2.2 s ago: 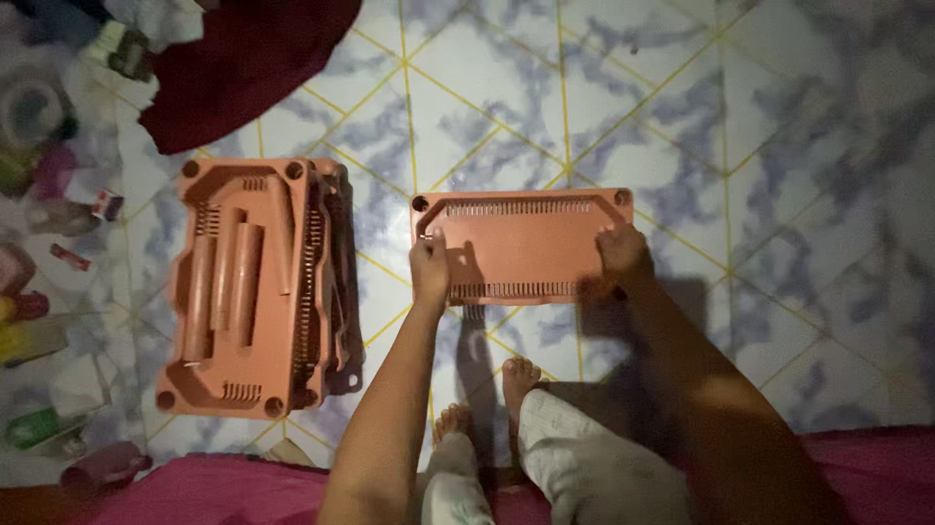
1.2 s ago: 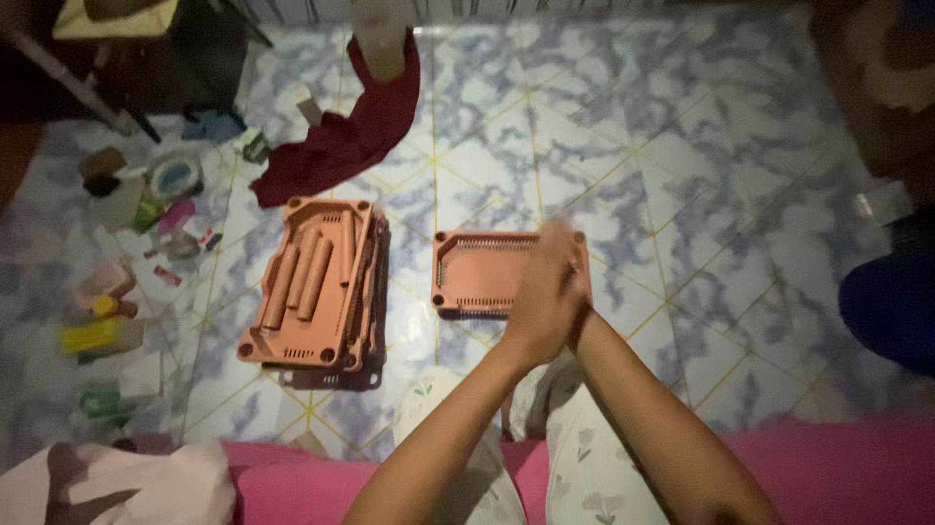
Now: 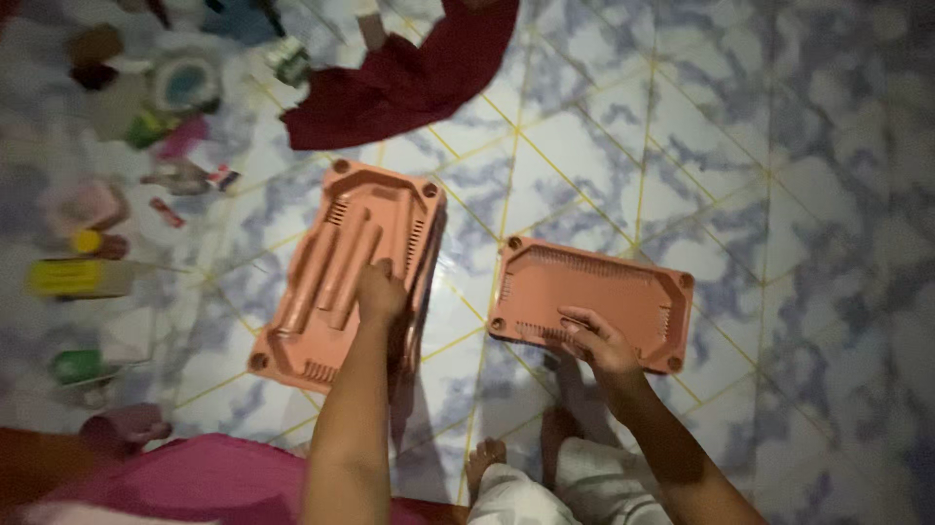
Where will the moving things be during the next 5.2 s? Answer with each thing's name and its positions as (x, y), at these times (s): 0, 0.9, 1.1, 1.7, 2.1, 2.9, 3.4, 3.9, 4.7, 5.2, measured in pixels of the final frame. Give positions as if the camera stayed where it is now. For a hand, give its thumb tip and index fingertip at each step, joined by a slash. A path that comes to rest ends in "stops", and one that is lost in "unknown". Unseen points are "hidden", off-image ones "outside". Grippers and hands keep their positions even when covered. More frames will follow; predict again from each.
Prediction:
salmon plastic tube: (399, 233) (481, 229) (534, 229) (549, 246) (533, 239) (516, 232) stops
left hand: (393, 276)/(390, 268) (474, 267)/(482, 271) (538, 265)/(546, 265) (508, 299)/(496, 292) (500, 291)/(495, 300) (493, 291)/(505, 297) (493, 291)/(504, 290) (494, 296)/(502, 294) (491, 287)/(503, 288) (498, 289)/(497, 292)
right hand: (575, 327)/(561, 314) (549, 286)/(544, 275) (539, 258)/(541, 246) (568, 257)/(569, 243) (542, 233)/(558, 240) (515, 198)/(531, 226) (509, 193)/(533, 219) stops

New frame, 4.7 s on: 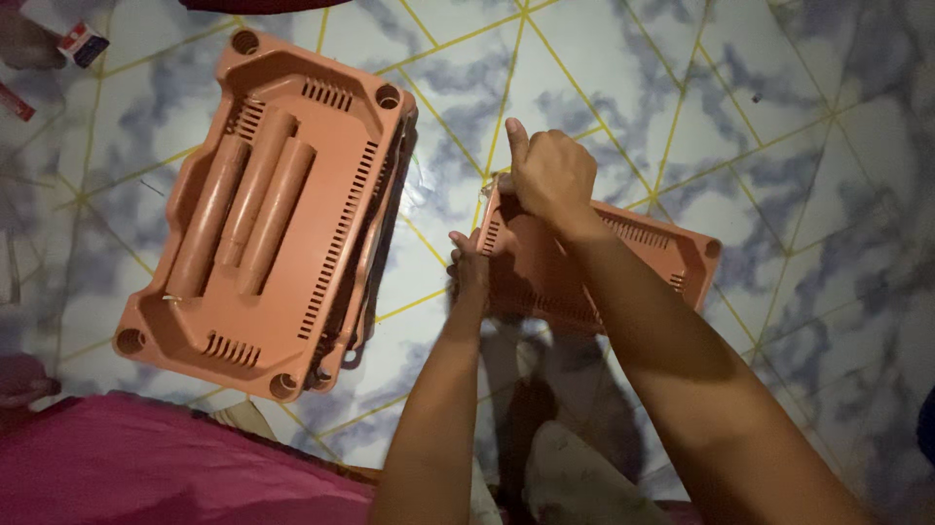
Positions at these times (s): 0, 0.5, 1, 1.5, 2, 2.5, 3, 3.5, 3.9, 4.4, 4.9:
salmon plastic rack tray: (592, 262) (594, 264) (589, 273) (589, 273) (589, 273) (589, 273) (554, 265) (541, 254) (548, 250) (532, 262) (546, 254)
salmon plastic tube: (276, 217) (276, 217) (276, 217) (256, 185) (636, 241) (780, 306) (779, 280) (736, 258) (743, 252) (709, 254) (696, 245)
left hand: (462, 230)/(476, 226) (470, 233)/(469, 230) (378, 226)/(360, 206) (261, 228)/(230, 227) (577, 269)/(578, 233) (679, 253)/(656, 261) (621, 276)/(626, 298) (622, 209)/(599, 228) (629, 208)/(614, 229) (620, 210)/(605, 235) (612, 192)/(592, 223)
right hand: (509, 123)/(532, 164) (507, 121)/(533, 158) (509, 142)/(538, 133) (571, 168)/(580, 154) (685, 234)/(711, 205) (848, 280)/(859, 298) (815, 259)/(824, 281) (777, 238)/(786, 235) (799, 228)/(766, 243) (705, 239)/(755, 224) (733, 223)/(738, 224)

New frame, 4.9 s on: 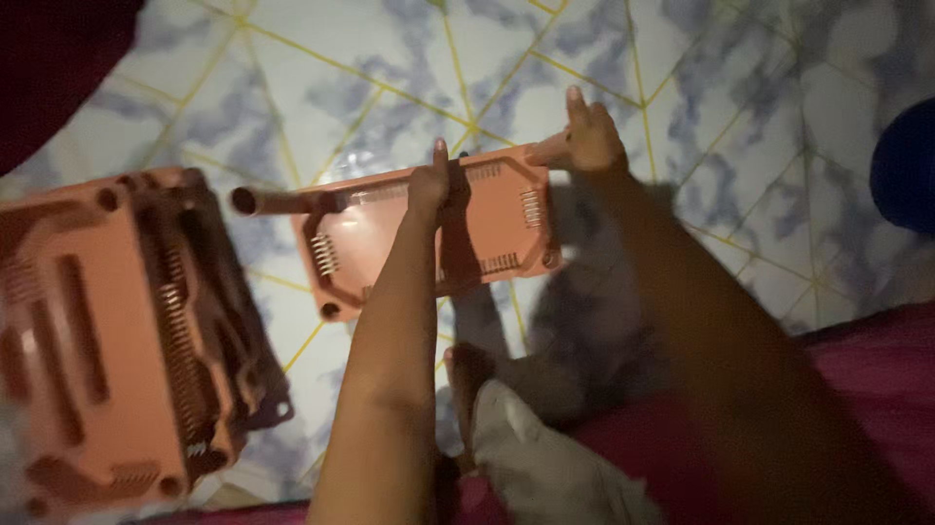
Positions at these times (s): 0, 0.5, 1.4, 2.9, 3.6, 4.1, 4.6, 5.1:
salmon plastic rack tray: (427, 233) (434, 245) (434, 245) (434, 245) (421, 245) (425, 251) (419, 248) (416, 250)
salmon plastic tube: (551, 150) (556, 170) stops
salmon plastic tube: (82, 330) (82, 330) (89, 322) (592, 256) (611, 273) (586, 279) (570, 277) (555, 282)
left hand: (442, 147)/(451, 183) (298, 264)/(293, 267) (124, 371)/(91, 373) (510, 253)/(519, 257) (516, 256)/(514, 264) (517, 264)/(528, 282) (513, 271)/(510, 287) (514, 264)/(507, 283)
right hand: (572, 109)/(580, 107) (410, 200)/(430, 211) (144, 357)/(183, 355) (681, 212)/(626, 230) (693, 242)/(646, 254) (646, 253)/(609, 265) (625, 262)/(587, 266) (592, 271)/(563, 273)

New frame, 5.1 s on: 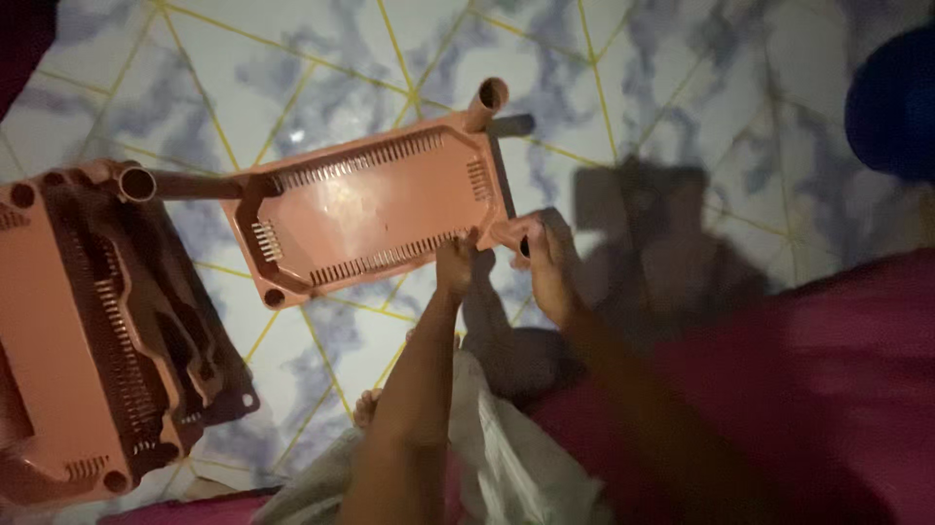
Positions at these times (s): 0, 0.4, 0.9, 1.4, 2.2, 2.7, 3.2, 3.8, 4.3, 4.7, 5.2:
salmon plastic rack tray: (368, 211) (369, 196) (390, 207) (414, 207) (414, 207) (414, 207) (414, 207) (414, 207) (402, 198) (407, 201) (413, 198)
salmon plastic tube: (511, 236) (505, 224) (528, 229) (513, 243) (542, 228) stops
salmon plastic tube: (9, 397) (9, 397) (9, 397) (9, 397) (6, 367) (65, 334) (183, 199) (307, 294) (297, 297) (302, 299) (290, 302)
left hand: (473, 221)/(469, 242) (469, 224)/(470, 231) (462, 223)/(470, 231) (315, 294)/(308, 308) (37, 424)/(9, 420) (118, 381)/(121, 373) (253, 288)/(252, 276) (258, 297)/(292, 302) (305, 284)/(335, 279) (311, 278)/(343, 281) (311, 274)/(354, 281)
right hand: (539, 221)/(514, 226) (523, 216)/(503, 223) (542, 224)/(531, 223) (486, 224)/(498, 200) (213, 278)/(222, 264) (205, 296)/(212, 283) (223, 269)/(220, 241) (314, 274)/(343, 275) (298, 270)/(335, 288) (302, 284)/(333, 282) (285, 265)/(294, 281)

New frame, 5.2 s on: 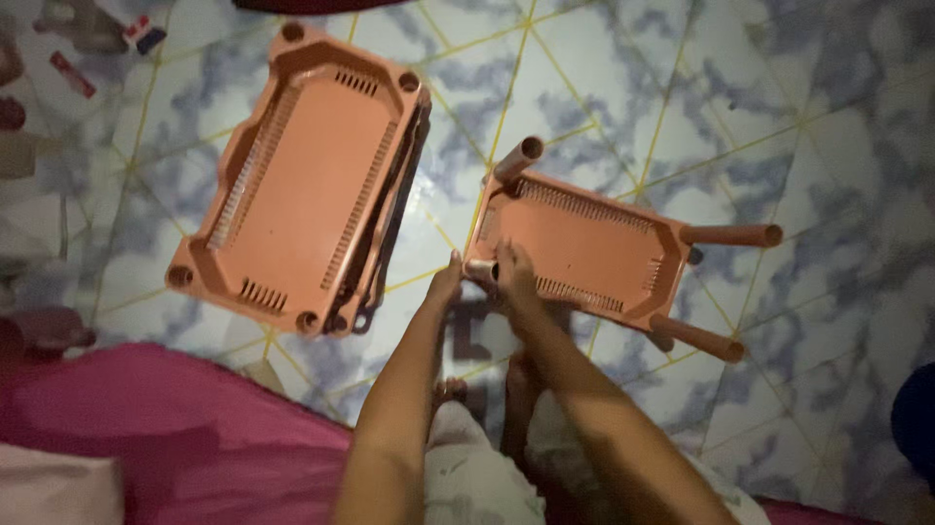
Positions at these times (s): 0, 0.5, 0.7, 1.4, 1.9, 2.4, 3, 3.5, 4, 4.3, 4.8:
salmon plastic rack tray: (579, 251) (592, 246) (592, 250) (592, 247) (595, 263) (597, 255) (613, 311) stops
salmon plastic rack tray with notched rim: (299, 179) (299, 179) (299, 179) (299, 179) (299, 179) (299, 179) (299, 179) (299, 179) (299, 179) (305, 171) (269, 116)
left hand: (457, 252)/(473, 277) (463, 241)/(474, 274) (461, 240)/(474, 271) (461, 238)/(476, 275) (472, 248)/(477, 284) (469, 241)/(483, 270) (475, 236)/(472, 248) (678, 307)/(679, 297) (315, 263)/(268, 273) (283, 262)/(259, 295) (251, 218)/(215, 235)
right hand: (506, 242)/(492, 256) (507, 243)/(509, 245) (510, 244)/(514, 245) (510, 245)/(508, 256) (507, 259)/(510, 249) (494, 246)/(506, 251) (630, 247)/(613, 255) (688, 296)/(677, 274) (707, 293)/(669, 268) (699, 277)/(659, 254) (684, 288)/(647, 265)

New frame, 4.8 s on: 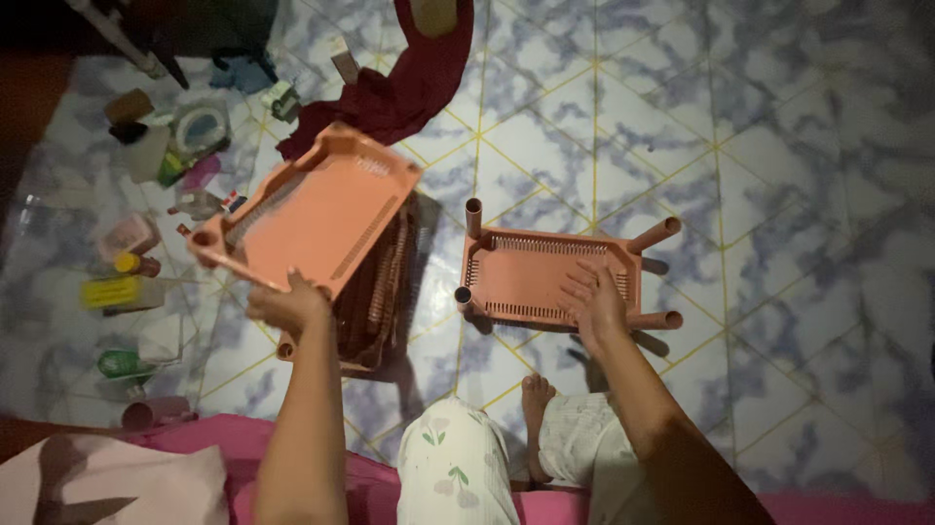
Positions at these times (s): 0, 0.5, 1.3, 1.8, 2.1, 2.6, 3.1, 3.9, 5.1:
salmon plastic rack tray with notched rim: (310, 216) (446, 160) (551, 225) (567, 236) (567, 242) (579, 243) (558, 246) (556, 256) (547, 255)
left hand: (297, 272)/(276, 288) (362, 223)/(356, 255) (427, 248)/(420, 263) (439, 242)/(438, 256) (442, 242)/(440, 257) (450, 240)/(446, 255) (430, 247)/(429, 257) (438, 250)/(440, 257) (437, 248)/(437, 252)
right hand: (599, 265)/(577, 262) (639, 225)/(627, 223) (708, 239)/(706, 247) (713, 266)/(716, 283) (709, 273)/(712, 291) (723, 281)/(729, 295) (688, 283)/(699, 297) (676, 293)/(684, 303) (674, 290)/(670, 308)

